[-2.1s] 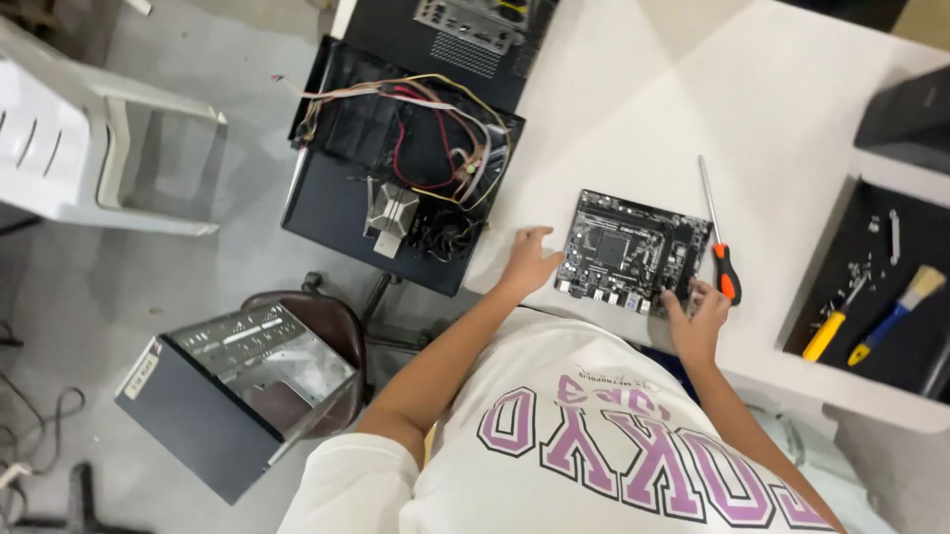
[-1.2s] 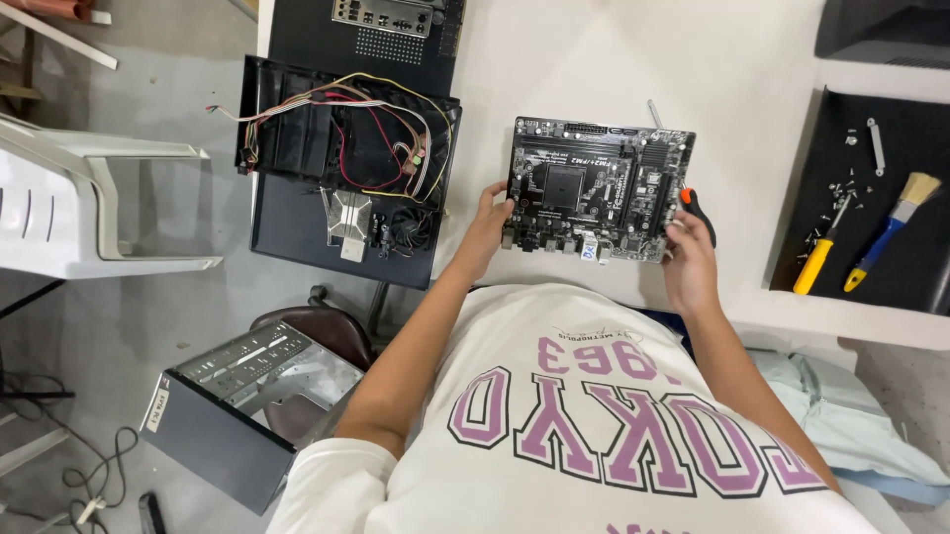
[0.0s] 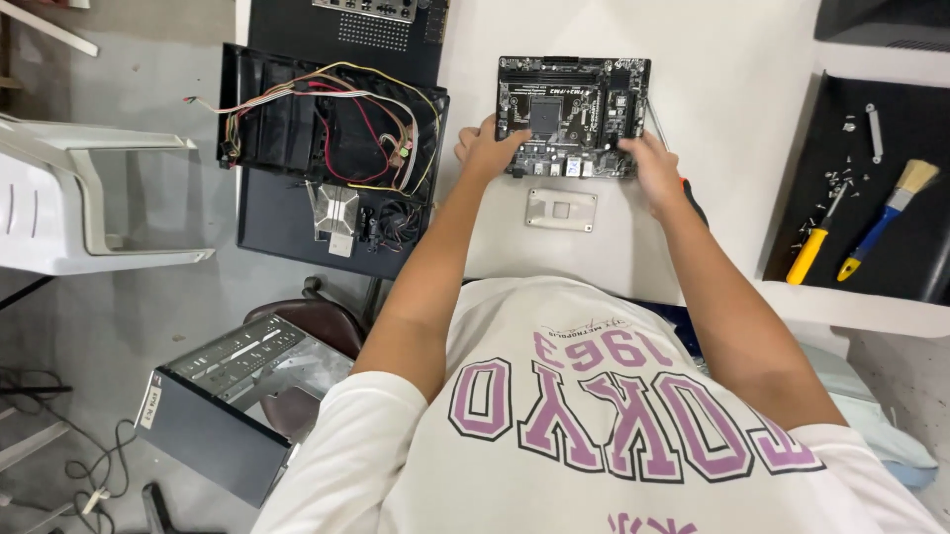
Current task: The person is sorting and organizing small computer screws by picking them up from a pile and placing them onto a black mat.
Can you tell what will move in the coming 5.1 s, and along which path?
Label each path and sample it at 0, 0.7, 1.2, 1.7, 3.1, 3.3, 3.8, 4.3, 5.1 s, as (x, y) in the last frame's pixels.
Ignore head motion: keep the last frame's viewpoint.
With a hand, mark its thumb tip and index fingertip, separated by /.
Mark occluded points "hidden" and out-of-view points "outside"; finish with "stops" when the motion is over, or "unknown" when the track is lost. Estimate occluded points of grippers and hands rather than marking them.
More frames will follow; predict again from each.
black motherboard: (572, 116) (569, 110) (569, 110) (569, 110) (523, 119) (515, 122) (506, 134) (495, 125) (450, 114)
silver CPU cooler backplate: (561, 209) (557, 219) (460, 207) (279, 217) (295, 201) (302, 195) (307, 192) (326, 185) (320, 228)
left hand: (532, 133)/(493, 117) (539, 225)/(539, 217) (454, 242)/(445, 230) (285, 248)/(265, 240) (256, 234)/(250, 221) (269, 233)/(255, 212) (271, 237)/(250, 212) (276, 223)/(269, 208) (248, 115)/(219, 94)
right hand: (623, 142)/(638, 134) (615, 190)/(632, 168) (604, 194)/(618, 175) (595, 187)/(612, 177) (532, 170)/(547, 144) (510, 169)/(521, 151) (513, 194)/(514, 166) (527, 183)/(526, 156) (514, 188)/(519, 164)

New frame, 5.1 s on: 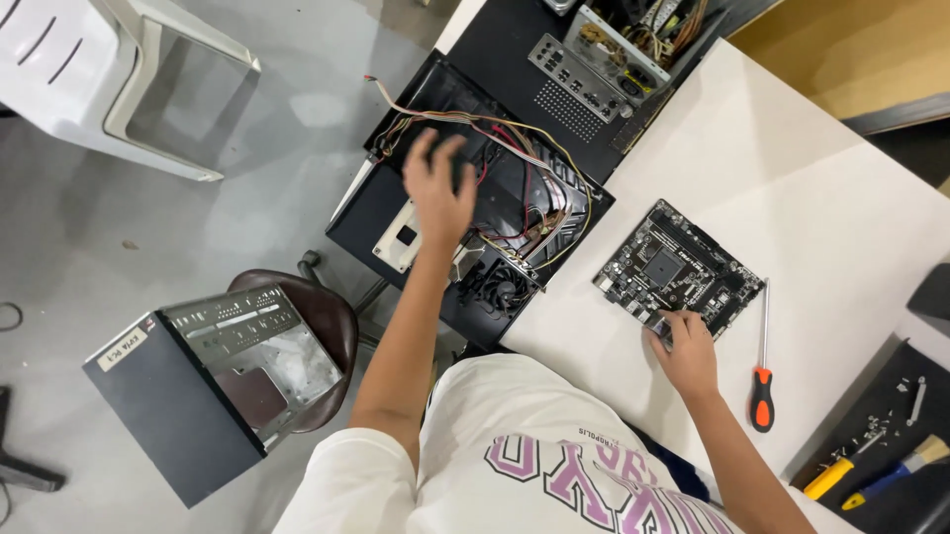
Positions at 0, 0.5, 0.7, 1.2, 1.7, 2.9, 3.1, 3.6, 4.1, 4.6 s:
black motherboard: (678, 276) (678, 276) (678, 276) (678, 276) (678, 276) (659, 295) (649, 300) (519, 299) (447, 241) (416, 224)
black case front panel with wires: (493, 166) (490, 166) (490, 163) (531, 114) (555, 131) stops
dark case side panel: (453, 260) (453, 260) (453, 260) (453, 260) (453, 260) (436, 233) (430, 237) (418, 246) (409, 252) (416, 256)
left hand: (467, 165)/(460, 140) (399, 159)/(366, 163) (398, 164)/(370, 157) (434, 101)/(412, 98) (441, 124)/(422, 111) (347, 303)/(335, 292) (345, 304)/(333, 292) (332, 307)/(318, 296) stops
right hand: (649, 333)/(664, 315) (605, 283)/(611, 272) (572, 249)/(586, 239) (610, 185)/(629, 184) (623, 232)/(640, 208) (641, 349)/(656, 331) (636, 352)/(657, 338) (513, 367)/(529, 346) (430, 294)/(442, 278) (399, 279)/(409, 261)

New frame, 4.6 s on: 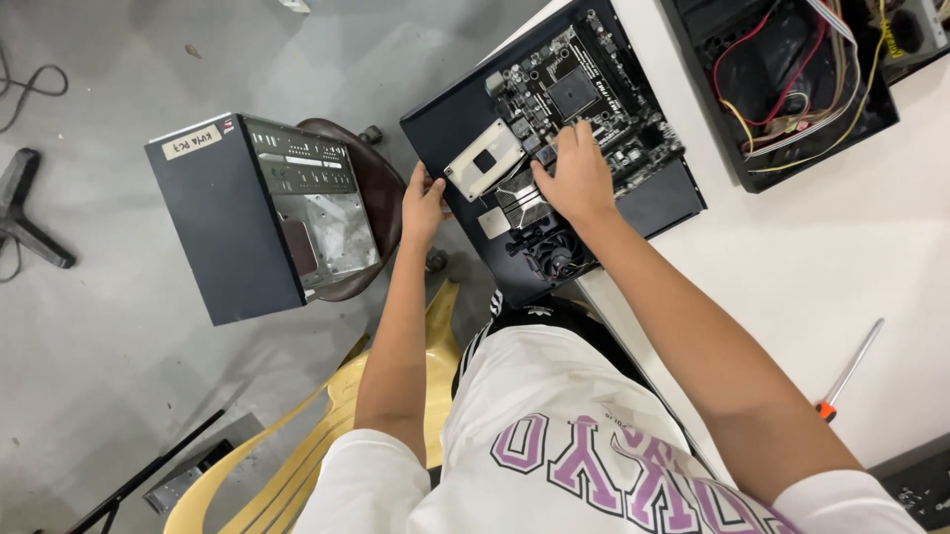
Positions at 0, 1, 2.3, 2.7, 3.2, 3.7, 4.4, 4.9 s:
black motherboard: (585, 110) (591, 89) (618, 69) stops
silver CPU cooler backplate: (484, 160) (495, 150) (512, 126) stops
black case front panel with wires: (782, 77) (782, 77) (782, 77) (782, 77) (785, 69) (782, 68) (766, 41) (766, 41)
dark case side panel: (552, 151) (560, 146) (594, 139) (601, 139) (600, 137) (603, 132) (627, 162) (627, 162)
left hand: (444, 178)/(426, 162) (553, 215)/(539, 155) (481, 183)/(475, 170) (496, 181)/(478, 163) (492, 170)/(480, 161) (495, 182)/(484, 152) (550, 159)/(534, 138) (734, 107)/(731, 80)
right hand: (537, 167)/(559, 150) (540, 144)/(564, 128) (706, 256)/(710, 252) (739, 221)/(775, 207) (741, 186)/(758, 175) (762, 181)/(772, 178) (753, 243)/(777, 229) (814, 256)/(796, 275)

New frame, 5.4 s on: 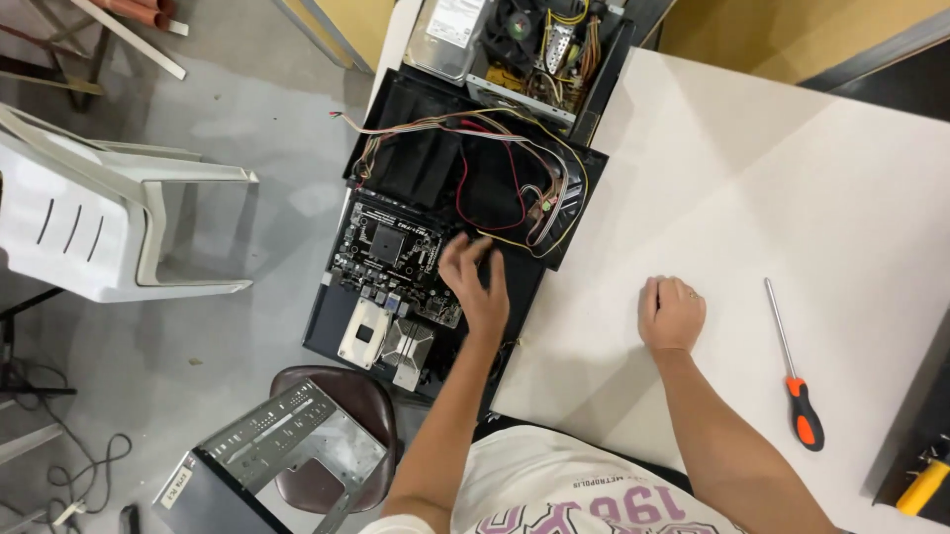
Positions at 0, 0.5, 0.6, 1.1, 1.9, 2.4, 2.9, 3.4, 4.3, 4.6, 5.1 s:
orange and black screwdriver: (796, 387) (796, 387) (796, 387) (796, 387) (796, 387) (796, 387) (796, 387) (796, 387) (872, 437) (907, 469) (893, 454)
left hand: (496, 251)/(490, 245) (463, 53)/(432, 10) (474, 59)/(424, 9) (468, 78)/(423, 30) (470, 82)/(424, 34) (473, 81)/(429, 32) (476, 81)/(427, 25) (623, 380)/(629, 342) (654, 431)/(674, 401) (657, 428)/(669, 403) (684, 438)/(675, 402)
right hand: (653, 280)/(656, 302) (666, 278)/(665, 296) (668, 279)/(667, 298) (671, 280)/(670, 293) (670, 284)/(670, 298) (674, 282)/(673, 297) (676, 279)/(677, 295) (671, 283)/(677, 298) (886, 503)/(890, 495) outside/(949, 523) (843, 465)/(877, 457)

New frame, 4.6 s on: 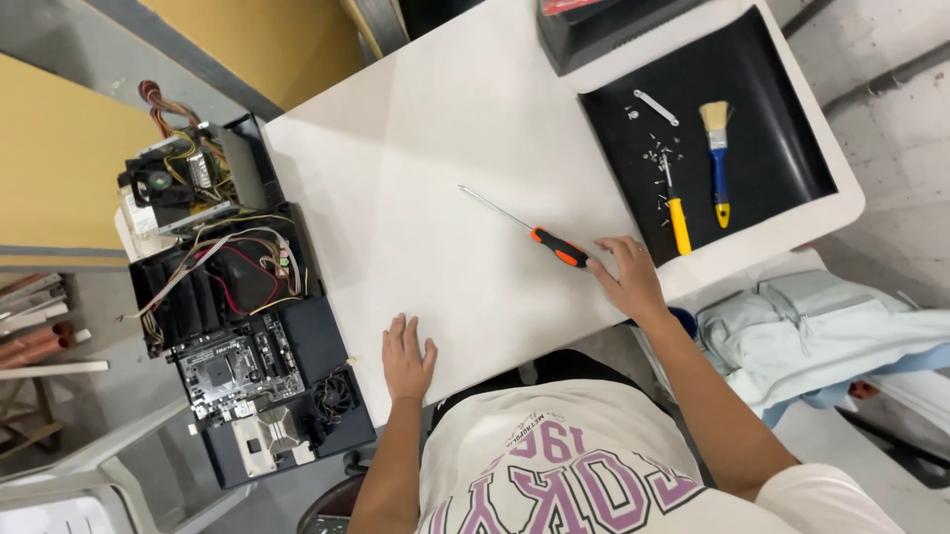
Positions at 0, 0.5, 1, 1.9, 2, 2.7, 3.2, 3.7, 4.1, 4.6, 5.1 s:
orange and black screwdriver: (539, 236) (536, 232) (730, 217) (690, 247) (650, 258) (483, 301) (427, 321) (355, 337) stops
yellow screwdriver: (677, 214) (677, 214) (677, 214) (677, 214) (677, 214) (431, 322) (401, 317) (364, 332) (347, 337) (352, 351) (352, 351)
blue-handled paintbrush: (718, 160) (718, 160) (718, 160) (718, 160) (718, 160) (718, 160) (718, 160) (718, 160) (503, 256) (463, 265) (319, 339)
black mat: (707, 136) (707, 136) (707, 136) (583, 194) (543, 209) (442, 267) stops
flat silver metal bracket: (656, 107) (656, 107) (656, 107) (656, 107) (656, 107) (656, 107) (656, 107) (656, 107) (656, 107) (656, 107) (417, 208)
left hand: (427, 341)/(413, 318) (438, 333)/(410, 315) (485, 302)/(474, 291) (517, 260)/(508, 256) (482, 279)/(473, 273) (425, 352)/(407, 349) (374, 347)/(376, 345) (343, 365)/(327, 357) (340, 373)/(319, 362) (373, 355)/(377, 346) (310, 365)/(300, 358)
right hand: (589, 260)/(597, 245) (544, 263)/(560, 239) (719, 233)/(747, 223) (679, 273)/(684, 253) (642, 289)/(647, 283) (469, 318)/(484, 323) (412, 340)/(430, 346) (330, 365)/(353, 348) (430, 317)/(462, 308) (424, 321)/(446, 322) (375, 264)/(380, 255)

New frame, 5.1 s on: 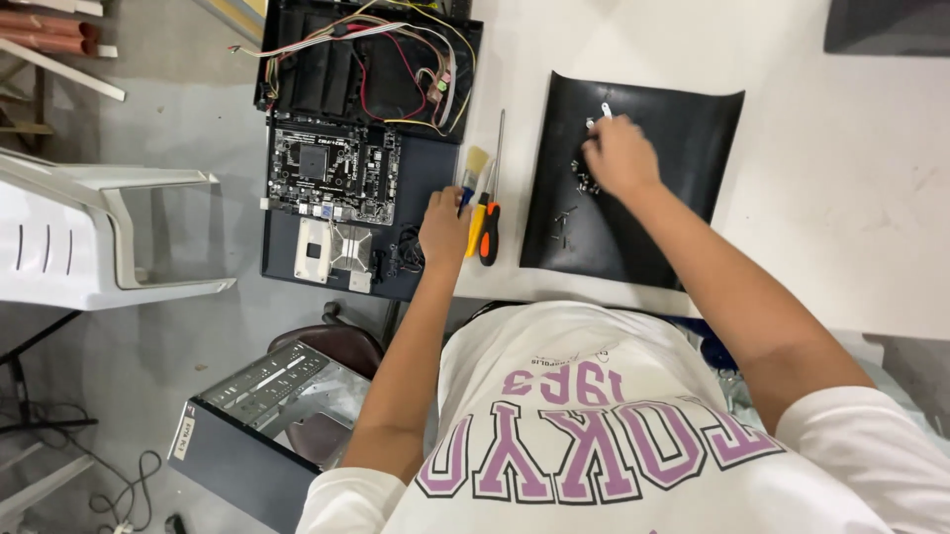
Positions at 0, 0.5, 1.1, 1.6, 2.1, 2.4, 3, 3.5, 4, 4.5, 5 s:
flat silver metal bracket: (607, 111) (611, 107) (579, 83) (515, 118) stops
small silver screw: hidden hidden hidden hidden hidden hidden hidden (601, 143) (786, 166) (843, 263) (684, 206)
small silver screw: hidden hidden hidden hidden hidden hidden hidden hidden hidden (803, 256) (677, 209)
left hand: (467, 207)/(459, 196) (466, 229)/(461, 224) (468, 235)/(469, 230) (522, 236)/(511, 234) (530, 260)/(520, 261) (534, 243)/(522, 241) (570, 170)/(590, 176) (573, 174)/(602, 165) (709, 181)/(742, 167) (795, 259)/(836, 192) (677, 205)/(677, 157)
right hand: (589, 144)/(595, 138) (590, 109)/(603, 107) (573, 81)/(570, 77) (655, 129)/(647, 116) (640, 152)/(635, 143) (599, 144)/(601, 147) (606, 137)/(608, 155) (602, 147)/(603, 148) (781, 176)/(812, 167) (855, 264)/(857, 235) (688, 207)/(688, 198)

